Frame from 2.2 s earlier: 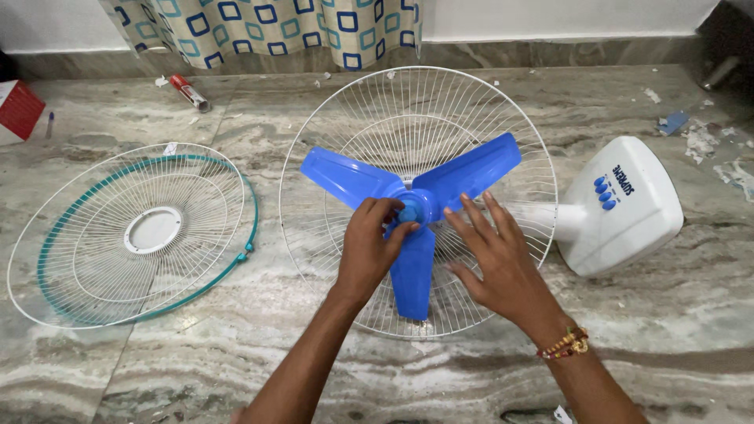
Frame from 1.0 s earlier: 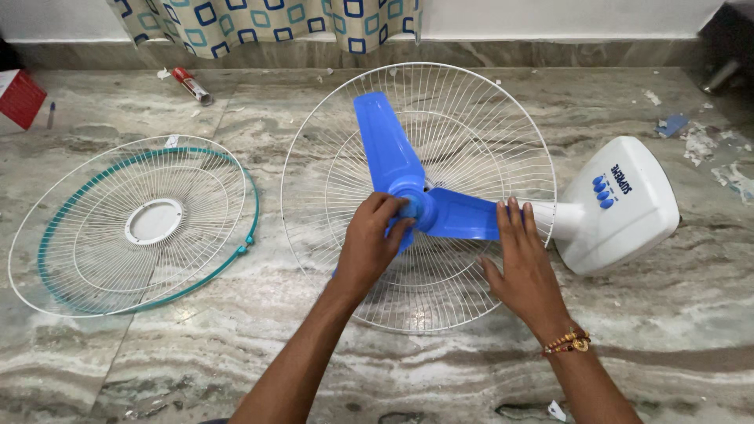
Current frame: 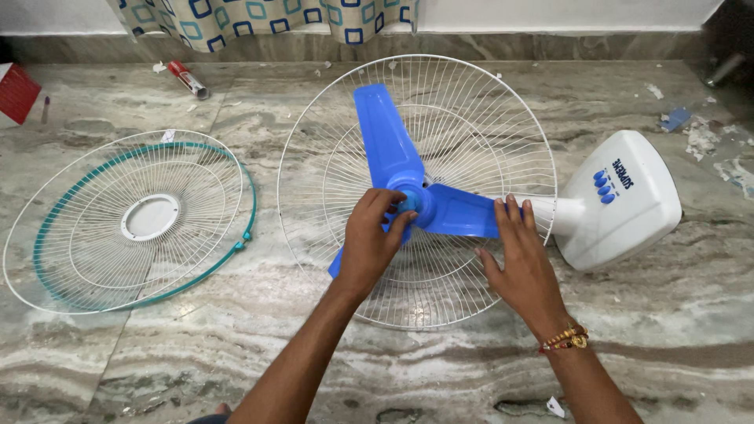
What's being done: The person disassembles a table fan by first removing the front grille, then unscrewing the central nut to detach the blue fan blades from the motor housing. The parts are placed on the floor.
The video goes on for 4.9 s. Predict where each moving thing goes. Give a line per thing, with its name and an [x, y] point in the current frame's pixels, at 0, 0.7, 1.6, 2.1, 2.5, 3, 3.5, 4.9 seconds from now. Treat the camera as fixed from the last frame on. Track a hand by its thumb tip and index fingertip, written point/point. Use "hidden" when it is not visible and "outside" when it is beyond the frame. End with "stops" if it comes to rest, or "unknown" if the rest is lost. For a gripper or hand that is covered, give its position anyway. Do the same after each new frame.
left hand: [413, 215]/[404, 198] [409, 203]/[391, 184] [422, 213]/[411, 193] [415, 220]/[425, 197] [414, 214]/[407, 199] [419, 217]/[413, 198] [420, 215]/[408, 193] [406, 223]/[426, 197]

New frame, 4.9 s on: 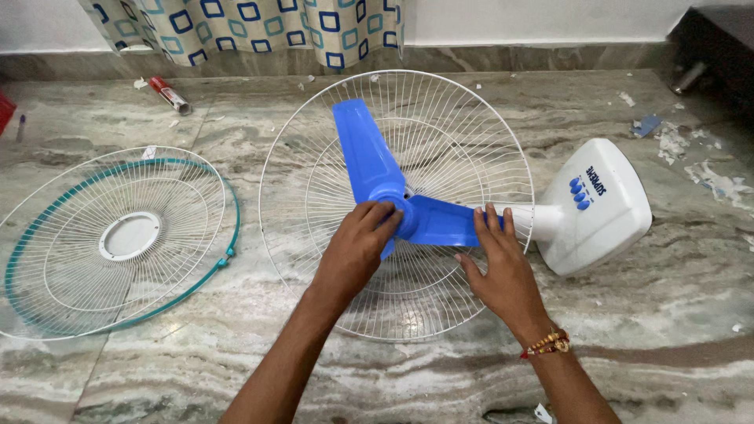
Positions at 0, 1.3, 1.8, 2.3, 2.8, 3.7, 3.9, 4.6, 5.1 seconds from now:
left hand: [382, 235]/[400, 210] [402, 239]/[377, 187] [397, 230]/[376, 214] [381, 236]/[390, 213] [394, 224]/[368, 198] [396, 238]/[384, 202] [393, 227]/[367, 190] [384, 231]/[387, 206] [386, 237]/[390, 199]

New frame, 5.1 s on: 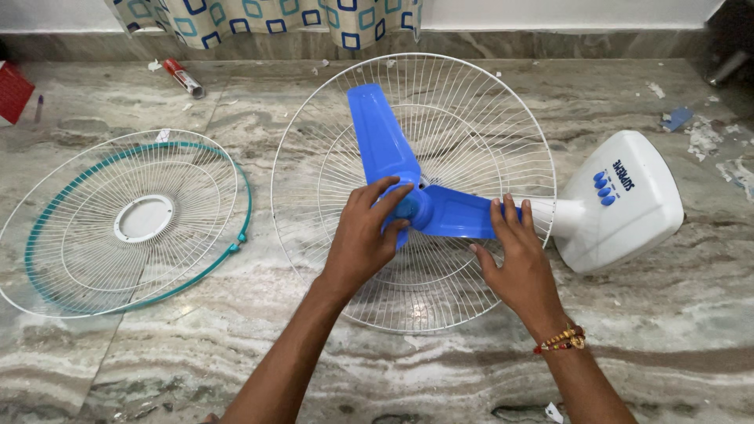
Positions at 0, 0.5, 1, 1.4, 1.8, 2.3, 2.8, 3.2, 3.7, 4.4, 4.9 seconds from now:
left hand: [405, 224]/[411, 186] [409, 217]/[400, 196] [405, 225]/[410, 196] [405, 205]/[388, 176] [409, 212]/[391, 200] [405, 218]/[405, 192] [415, 216]/[392, 190] [410, 218]/[400, 191] [403, 220]/[408, 185] [416, 219]/[396, 198] [407, 222]/[405, 192]

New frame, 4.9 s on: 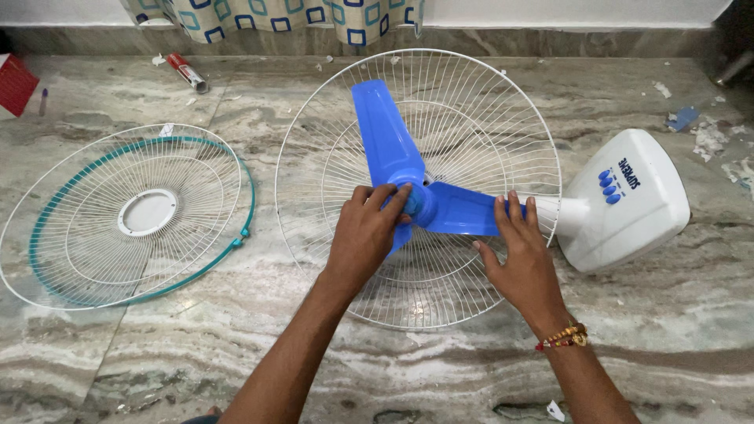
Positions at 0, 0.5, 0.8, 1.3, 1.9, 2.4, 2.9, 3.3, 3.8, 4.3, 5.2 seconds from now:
left hand: [409, 218]/[407, 187] [418, 215]/[389, 186] [416, 215]/[392, 194] [406, 216]/[410, 187] [417, 214]/[389, 192] [416, 212]/[395, 204] [412, 213]/[398, 187] [415, 206]/[391, 202] [407, 214]/[403, 189] [413, 211]/[391, 180] [409, 219]/[413, 189]

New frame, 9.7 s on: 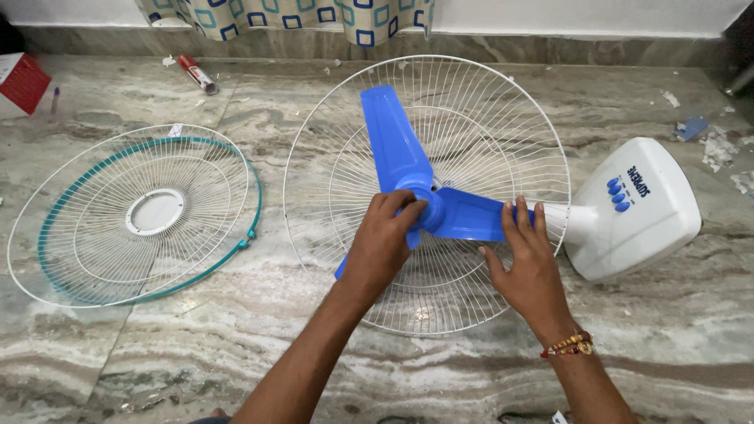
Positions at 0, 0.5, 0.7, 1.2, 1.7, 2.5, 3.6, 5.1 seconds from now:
left hand: [408, 230]/[424, 202] [423, 219]/[412, 199] [420, 221]/[416, 200] [424, 222]/[421, 193] [419, 222]/[414, 198] [406, 232]/[431, 204] [406, 232]/[426, 203] [425, 230]/[424, 195]

